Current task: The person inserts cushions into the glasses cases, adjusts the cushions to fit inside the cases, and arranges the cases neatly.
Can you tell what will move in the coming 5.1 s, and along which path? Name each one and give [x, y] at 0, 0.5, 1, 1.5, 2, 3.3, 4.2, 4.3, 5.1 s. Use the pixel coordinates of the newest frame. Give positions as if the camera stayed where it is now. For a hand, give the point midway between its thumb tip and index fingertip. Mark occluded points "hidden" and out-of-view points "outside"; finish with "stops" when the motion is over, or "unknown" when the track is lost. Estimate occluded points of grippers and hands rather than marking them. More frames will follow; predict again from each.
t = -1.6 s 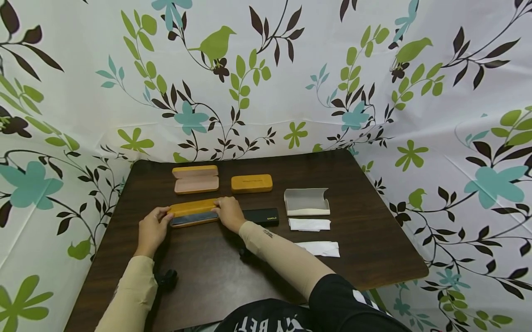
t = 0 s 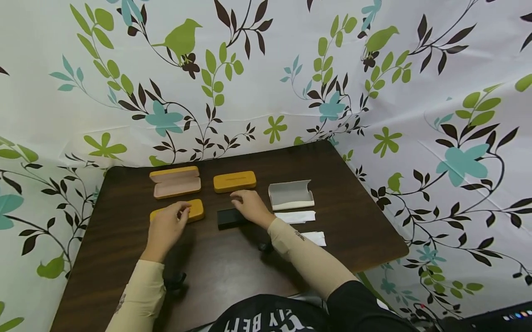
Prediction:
white folded cushion: [296, 218] [296, 218] [296, 218] [300, 216] [299, 218] [293, 199] stops
left hand: [184, 209] [257, 217] [278, 216] [280, 218] [281, 220] [273, 199] [274, 195] [273, 195] [267, 183]
right hand: [226, 200] [270, 202] [302, 211] [308, 215] [311, 218] [307, 194] [305, 191] [305, 191] [312, 178]

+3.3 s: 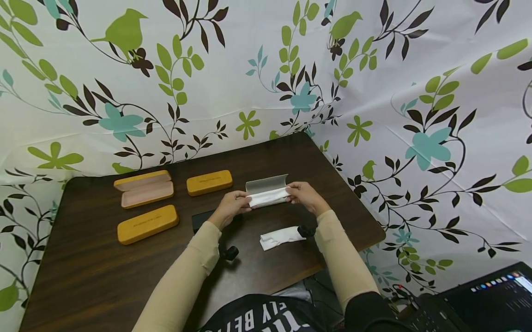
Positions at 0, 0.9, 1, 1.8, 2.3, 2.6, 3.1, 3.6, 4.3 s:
left hand: [248, 199] [249, 194] [249, 194] [241, 182] [246, 187] [249, 194] [249, 212] [249, 213] [264, 239]
right hand: [283, 190] [282, 187] [282, 187] [287, 173] [280, 178] [283, 185] [286, 201] [286, 199] [295, 232]

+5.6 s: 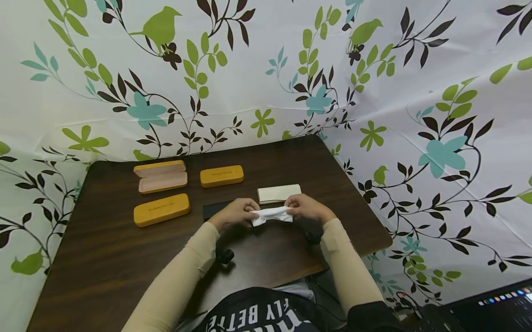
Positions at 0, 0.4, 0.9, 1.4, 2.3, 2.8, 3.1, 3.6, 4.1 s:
white folded cushion: [272, 216] [255, 210] [230, 201] [209, 195] [181, 187] [167, 183] [161, 180] stops
left hand: [256, 216] [239, 208] [209, 202] [186, 197] [153, 184] [140, 182] [135, 180] [134, 178] [129, 178]
right hand: [284, 213] [269, 206] [244, 195] [222, 189] [195, 183] [178, 176] [172, 174] stops

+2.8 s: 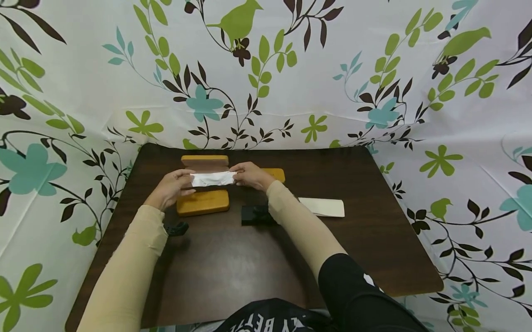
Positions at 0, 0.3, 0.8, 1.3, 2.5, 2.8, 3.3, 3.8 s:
left hand: [189, 175] [184, 172] [181, 169] [177, 167] [180, 160] [180, 166] [180, 172] [180, 176]
right hand: [225, 174] [219, 170] [215, 170] [217, 171] [218, 159] [218, 163] [218, 168] [218, 169]

